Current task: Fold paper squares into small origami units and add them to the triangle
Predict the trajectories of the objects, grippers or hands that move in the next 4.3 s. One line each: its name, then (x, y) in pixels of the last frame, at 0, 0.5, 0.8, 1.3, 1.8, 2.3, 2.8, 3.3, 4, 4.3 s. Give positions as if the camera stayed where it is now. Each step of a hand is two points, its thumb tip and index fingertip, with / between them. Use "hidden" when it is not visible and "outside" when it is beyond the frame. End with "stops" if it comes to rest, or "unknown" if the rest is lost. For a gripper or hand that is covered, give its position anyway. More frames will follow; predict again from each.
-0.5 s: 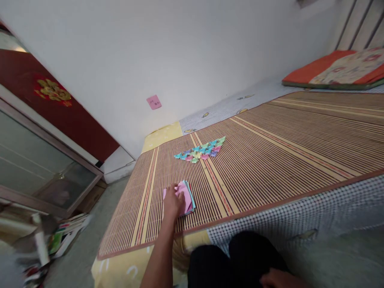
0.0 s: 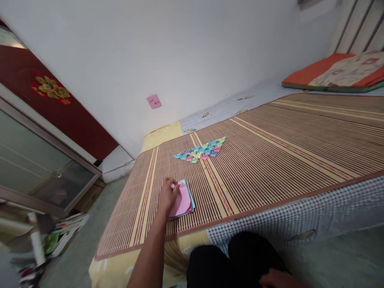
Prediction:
pink paper square: (181, 201) (191, 211) (219, 273) outside outside (238, 269) (245, 284) (237, 246) (209, 173) (207, 162)
left hand: (180, 183)/(177, 177) (175, 212)/(173, 218) (195, 244)/(194, 251) (208, 273)/(209, 277) (213, 273)/(213, 273) (211, 274)/outside (194, 265)/(199, 281) (222, 270)/(223, 276) (196, 172)/(200, 171) (201, 160)/(203, 162)

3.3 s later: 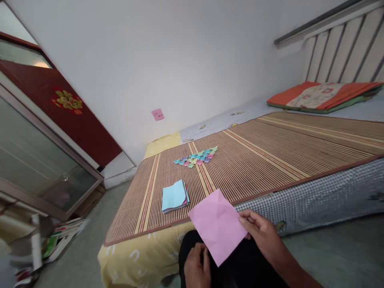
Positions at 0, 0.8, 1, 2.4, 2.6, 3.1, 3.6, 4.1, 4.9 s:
pink paper square: (218, 225) (200, 173) (200, 165) (196, 157) (194, 162) (196, 164) (203, 164) (206, 167) (207, 168)
left hand: (208, 247)/(209, 255) (191, 172)/(194, 172) (195, 163)/(197, 166) (195, 163)/(202, 166) (193, 164)/(197, 165) (196, 165)/(195, 167) (204, 165)/(204, 165) (206, 165)/(206, 164) (208, 165)/(206, 162)
right hand: (237, 218)/(237, 221) (214, 166)/(215, 168) (209, 157)/(210, 161) (208, 162)/(209, 165) (208, 167)/(208, 170) (210, 169)/(209, 171) (208, 163)/(209, 164) (209, 159)/(212, 164) (209, 159)/(212, 164)

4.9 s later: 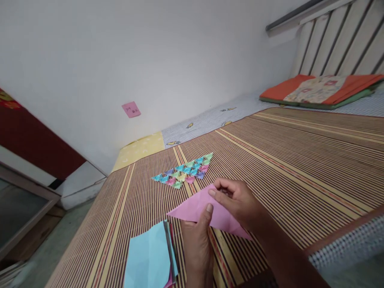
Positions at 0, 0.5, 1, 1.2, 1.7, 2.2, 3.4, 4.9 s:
pink paper square: (208, 208) (214, 203) (206, 206) (190, 202) (185, 201) (183, 195) (217, 223) (214, 223)
left hand: (208, 202)/(202, 190) (168, 201)/(175, 196) (206, 202)/(202, 194) (191, 200)/(189, 195) (182, 199)/(178, 193) (178, 204)/(176, 203) (199, 216)/(197, 211) (206, 210)/(205, 216)
right hand: (210, 191)/(215, 200) (217, 185)/(220, 193) (210, 189)/(213, 195) (203, 206)/(209, 211) (204, 211)/(209, 215) (211, 199)/(217, 207) (213, 217)/(229, 215) (205, 208)/(210, 210)

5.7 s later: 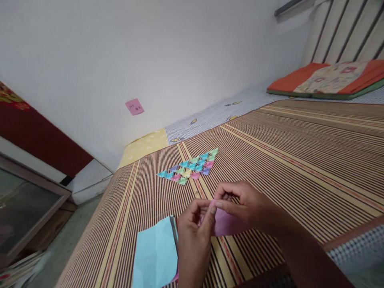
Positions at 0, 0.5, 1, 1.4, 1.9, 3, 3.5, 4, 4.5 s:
pink paper square: (223, 220) (222, 222) (209, 204) (207, 200) (215, 206) (208, 209) (205, 207) (209, 209) (209, 213)
left hand: (215, 204)/(213, 206) (220, 210)/(221, 226) (198, 199)/(201, 196) (200, 200)/(196, 194) (207, 198)/(204, 195) (198, 199)/(198, 199) (197, 200)/(195, 199) (199, 199)/(199, 199) (202, 200)/(199, 195)
right hand: (214, 203)/(218, 210) (215, 205)/(218, 212) (231, 171)/(228, 159) (204, 197)/(204, 195) (215, 179)/(225, 188) (209, 209)/(201, 205) (204, 205)/(198, 206) (212, 199)/(209, 204) (227, 176)/(233, 192)

